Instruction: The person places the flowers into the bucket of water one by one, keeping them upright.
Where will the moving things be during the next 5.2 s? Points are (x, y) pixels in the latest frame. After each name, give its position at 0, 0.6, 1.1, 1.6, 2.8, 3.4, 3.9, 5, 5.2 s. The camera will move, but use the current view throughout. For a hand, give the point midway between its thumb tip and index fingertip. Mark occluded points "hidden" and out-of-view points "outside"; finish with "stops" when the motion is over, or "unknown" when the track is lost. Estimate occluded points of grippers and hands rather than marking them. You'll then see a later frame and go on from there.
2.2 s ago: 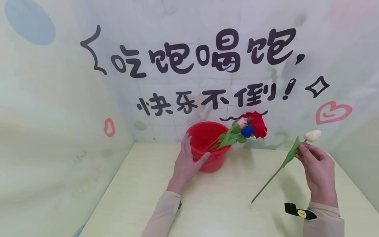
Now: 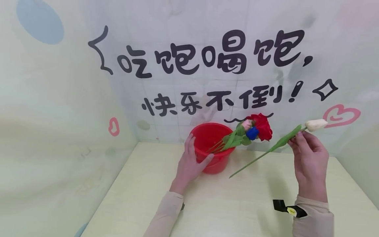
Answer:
white tulip with green stem: (277, 145) (279, 142) (278, 137) (274, 135) (248, 140) (243, 140) (240, 141) (235, 142) (234, 141)
right hand: (290, 131) (296, 128) (300, 126) (293, 125) (262, 129) (253, 132) (248, 133) (240, 136) (240, 136)

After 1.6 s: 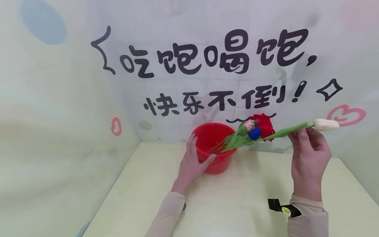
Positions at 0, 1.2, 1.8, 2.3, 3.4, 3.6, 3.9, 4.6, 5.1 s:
white tulip with green stem: (277, 135) (251, 141) (246, 140) (243, 141) (237, 142) (236, 142) (235, 142) (232, 143) (232, 143)
right hand: (296, 126) (265, 130) (256, 132) (251, 133) (243, 137) (242, 137) (241, 137) (235, 140) (235, 142)

